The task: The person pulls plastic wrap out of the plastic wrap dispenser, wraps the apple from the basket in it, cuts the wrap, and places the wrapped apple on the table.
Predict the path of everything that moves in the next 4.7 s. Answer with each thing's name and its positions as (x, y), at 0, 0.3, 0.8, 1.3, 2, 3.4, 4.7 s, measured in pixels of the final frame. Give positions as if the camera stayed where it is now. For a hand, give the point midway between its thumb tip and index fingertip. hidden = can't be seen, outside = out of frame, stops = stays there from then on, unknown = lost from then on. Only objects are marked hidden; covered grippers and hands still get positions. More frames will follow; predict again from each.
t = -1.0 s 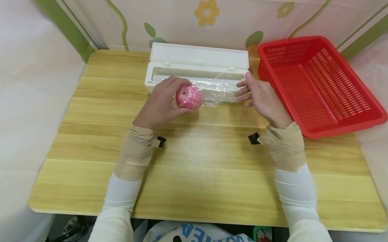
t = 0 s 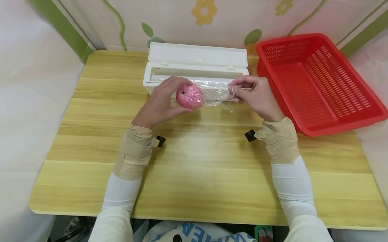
pink apple: (190, 97) (188, 95) (185, 92) (185, 91) (200, 97) (214, 113) (223, 124)
clear plastic wrap sheet: (213, 94) (211, 93) (210, 91) (209, 89) (220, 91) (230, 107) (230, 118)
left hand: (191, 98) (190, 96) (187, 93) (186, 90) (199, 97) (212, 111) (224, 125)
right hand: (231, 87) (236, 84) (236, 89) (230, 92) (237, 71) (254, 78) (229, 94)

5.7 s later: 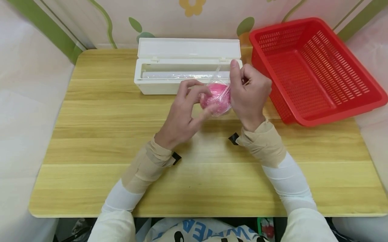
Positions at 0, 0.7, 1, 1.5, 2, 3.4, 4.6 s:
pink apple: (216, 99) (211, 98) (210, 97) (211, 96) (205, 90) (199, 98) (208, 106)
clear plastic wrap sheet: (221, 91) (218, 86) (216, 80) (216, 77) (205, 68) (214, 85) (222, 96)
left hand: (214, 99) (211, 96) (209, 95) (207, 93) (200, 89) (201, 98) (209, 106)
right hand: (237, 74) (235, 81) (228, 76) (236, 64) (211, 74) (233, 53) (242, 68)

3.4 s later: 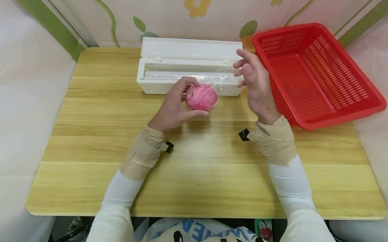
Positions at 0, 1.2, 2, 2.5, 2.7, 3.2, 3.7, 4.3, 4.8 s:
pink apple: (202, 98) (211, 107) (211, 106) (211, 104) (209, 102) (205, 96) (203, 94) (201, 94) (196, 87)
clear plastic wrap sheet: (218, 86) (225, 97) (225, 99) (223, 96) (222, 93) (219, 88) (216, 85) (215, 86) (213, 84)
left hand: (204, 99) (212, 107) (213, 106) (212, 104) (210, 102) (205, 99) (206, 95) (205, 94) (203, 86)
right hand: (238, 55) (245, 70) (241, 79) (238, 72) (237, 69) (231, 77) (230, 72) (226, 73) (225, 72)

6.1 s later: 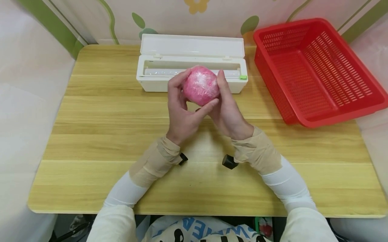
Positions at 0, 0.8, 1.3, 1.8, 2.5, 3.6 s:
pink apple: (201, 86) (204, 82) (205, 84) (201, 100) (205, 101) (199, 104)
clear plastic wrap sheet: (204, 84) (205, 82) (205, 84) (201, 100) (205, 101) (199, 104)
left hand: (203, 85) (190, 70) (191, 74) (201, 83) (201, 86) (198, 106)
right hand: (209, 68) (202, 78) (201, 85) (195, 82) (207, 78) (199, 105)

